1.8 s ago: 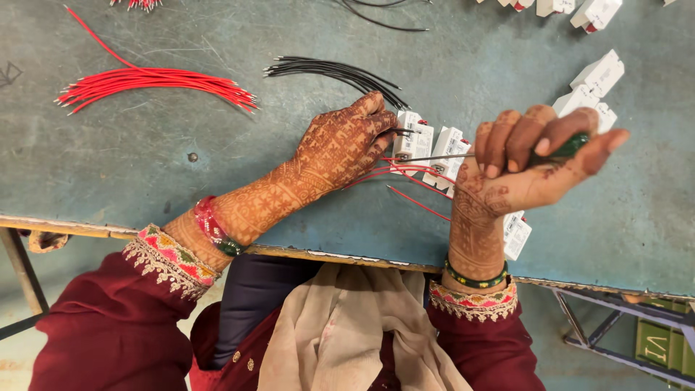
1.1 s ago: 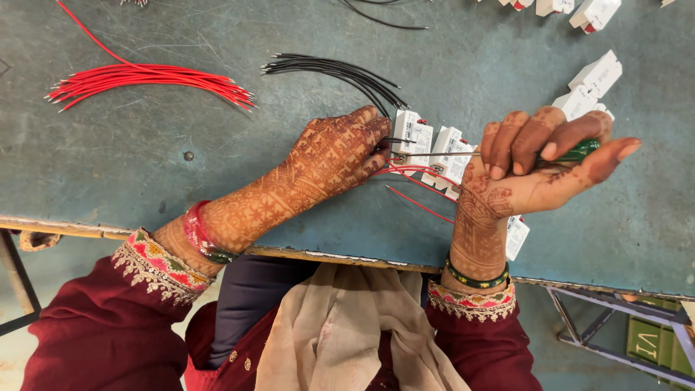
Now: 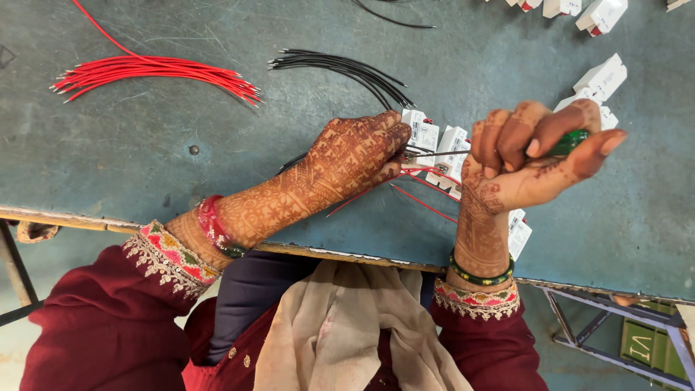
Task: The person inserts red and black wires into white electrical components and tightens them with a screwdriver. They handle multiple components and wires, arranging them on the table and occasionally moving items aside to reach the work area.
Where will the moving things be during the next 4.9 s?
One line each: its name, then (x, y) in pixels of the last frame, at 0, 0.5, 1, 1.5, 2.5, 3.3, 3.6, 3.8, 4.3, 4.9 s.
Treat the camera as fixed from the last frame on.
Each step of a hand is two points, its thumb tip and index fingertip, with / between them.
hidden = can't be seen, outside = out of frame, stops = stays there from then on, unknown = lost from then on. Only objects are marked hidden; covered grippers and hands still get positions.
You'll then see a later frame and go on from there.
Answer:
green-handled screwdriver: (500, 149) (495, 146) (487, 145) (537, 163) (526, 174) (519, 175) (514, 174) (512, 172) (515, 153) (553, 193)
white electrical component: (420, 138) (420, 138) (428, 114) (434, 106) stops
small bunch of black wires: (404, 149) (404, 146) (384, 104) (400, 153) (406, 159) (410, 158) (412, 155) (415, 153) (395, 125) (405, 154)
left hand: (397, 170)/(399, 141) (400, 167)/(400, 143) (378, 108)/(382, 98) (403, 167)/(409, 148) (403, 173)/(407, 153) (406, 172)/(409, 152) (410, 170)/(410, 151) (413, 168)/(411, 151) (399, 138)/(405, 125) (418, 168)/(419, 154)
right hand: (637, 138)/(543, 150) (629, 132)/(541, 143) (611, 171)/(539, 156) (684, 169)/(594, 168) (656, 184)/(585, 176) (639, 186)/(573, 176) (670, 184)/(577, 174) (623, 179)/(560, 172) (630, 143)/(558, 148) outside/(610, 200)

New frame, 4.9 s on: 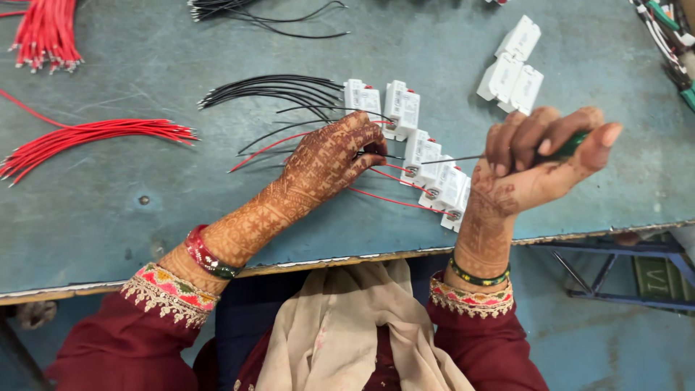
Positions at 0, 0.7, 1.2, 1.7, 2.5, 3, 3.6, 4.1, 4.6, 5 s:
green-handled screwdriver: (504, 154) (491, 161) (493, 158) (494, 159) (488, 155) (489, 139) (525, 186) (511, 188) (500, 189) (500, 182)
white electrical component: (421, 159) (421, 159) (421, 159) (421, 159) (421, 159) (422, 157) (435, 120) stops
small bunch of black wires: (364, 153) (384, 144) (387, 149) (388, 154) (399, 164) (367, 145) (410, 174) (405, 181) stops
left hand: (380, 163)/(377, 150) (385, 161)/(390, 150) (396, 160)/(393, 148) (399, 164)/(393, 153) (407, 175)/(401, 157) (390, 140)/(394, 128) (415, 178)/(418, 169) (407, 191)/(411, 180) (410, 192)/(411, 178) (415, 189)/(417, 171)
right hand: (632, 137)/(554, 147) (596, 146)/(530, 157) (610, 142)/(541, 153) (609, 144)/(541, 154) (601, 134)/(529, 146) (591, 110)/(527, 126) (656, 184)/(580, 184) (626, 180)/(551, 189) (605, 181)/(532, 185) (600, 164)/(533, 172)

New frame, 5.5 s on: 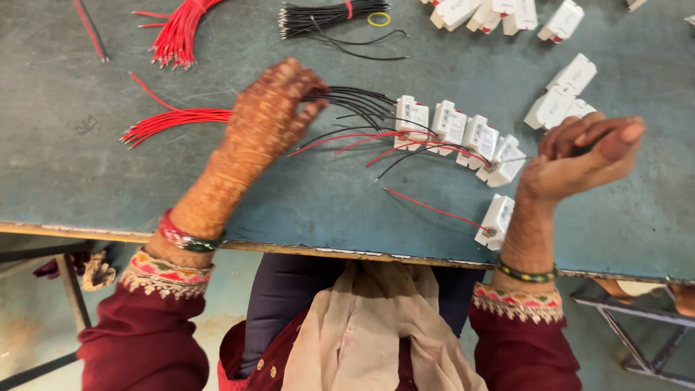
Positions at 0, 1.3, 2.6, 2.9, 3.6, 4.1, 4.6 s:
green-handled screwdriver: (548, 153) (574, 259) (559, 253) (555, 253) (553, 253) (623, 279) (514, 227)
white electrical component: (496, 222) (496, 222) (496, 222) (496, 222) (496, 222) (496, 222) (493, 207)
black wire: hidden (318, 102) (418, 207) (417, 207) (416, 209) (434, 208) hidden
left hand: (328, 108)/(326, 91) (328, 99)/(319, 95) (449, 233)/(451, 222) (447, 236)/(448, 225) (449, 238)/(452, 225) (435, 201)/(435, 180) (404, 173)/(402, 111)
right hand: (642, 139)/(589, 146) outside/(624, 272) (688, 282)/(600, 261) (680, 282)/(596, 264) (678, 282)/(596, 263) outside/(664, 278) (469, 225)/(499, 193)

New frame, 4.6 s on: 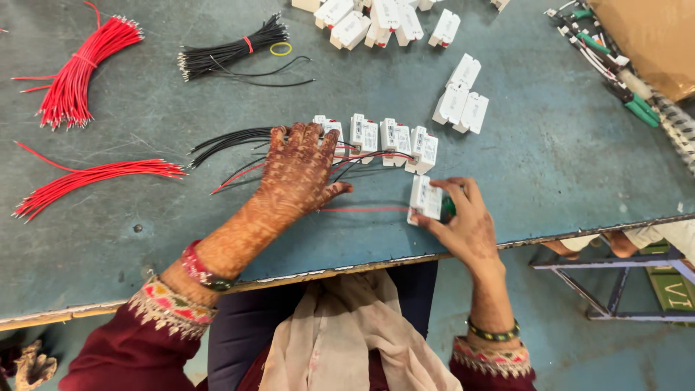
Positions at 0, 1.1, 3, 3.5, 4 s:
green-handled screwdriver: (454, 214) (441, 192) (462, 179) (466, 183) (435, 201)
white electrical component: (426, 201) (416, 184) hidden hidden hidden
left hand: (345, 185)/(329, 128) (340, 165)/(343, 143) unknown
right hand: (415, 221)/(434, 186) (396, 195)/(433, 175) (445, 167)/(453, 168) (450, 170)/(457, 172) (414, 190)/(426, 184)

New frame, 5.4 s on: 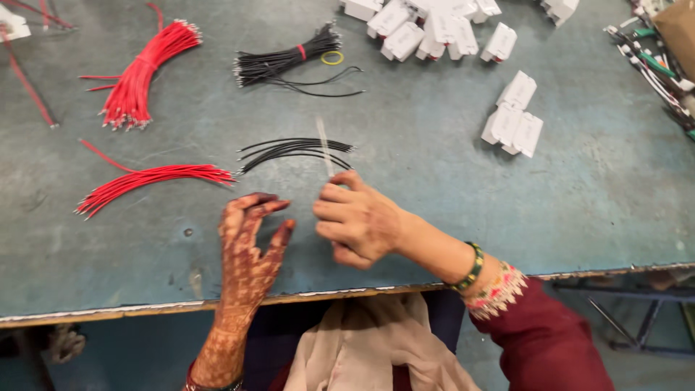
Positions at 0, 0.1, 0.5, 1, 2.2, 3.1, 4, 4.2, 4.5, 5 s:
green-handled screwdriver: (331, 176) (305, 170) (321, 157) stops
white electrical component: (518, 91) (518, 91) (518, 91) (513, 93) (387, 179) stops
white electrical component: (501, 125) (501, 125) (501, 125) (494, 130) (436, 172) (451, 181) (458, 211) (458, 221) (456, 219) (453, 211)
white electrical component: (526, 135) (526, 135) (526, 135) hidden (446, 152) (449, 151) (446, 186) (455, 193) (445, 200) (423, 193)
left hand: (290, 225)/(281, 206) (297, 225)/(286, 203) (304, 238)/(295, 210) (299, 234)/(291, 206) (304, 230)/(294, 201) (311, 226)/(306, 202) stops
right hand: (338, 246)/(335, 230) (315, 236)/(309, 218) (395, 135)/(406, 128) (487, 105)/(524, 77) (427, 193)/(445, 132) (440, 185)/(458, 119) (459, 222)/(466, 157) (466, 241)/(476, 174) (476, 233)/(447, 182) (418, 204)/(407, 154)

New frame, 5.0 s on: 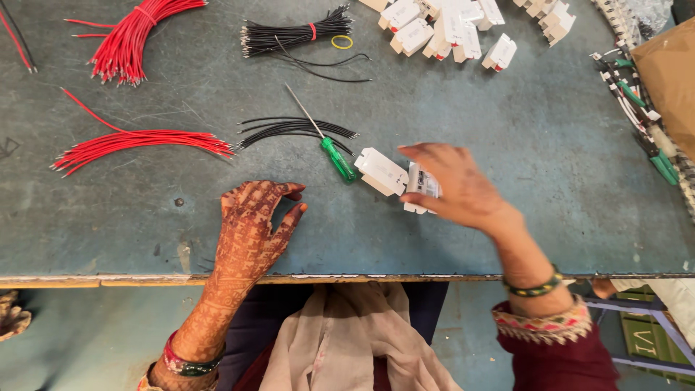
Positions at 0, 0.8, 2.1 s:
white electrical component: (381, 172) (463, 168) (459, 198)
white electrical component: (441, 210) (440, 193) (440, 193)
left hand: (301, 210)/(299, 190) (300, 214)/(298, 193) (306, 236)/(304, 212)
right hand: (408, 200)/(404, 149) (463, 151)/(459, 144) (424, 32)/(458, 1)

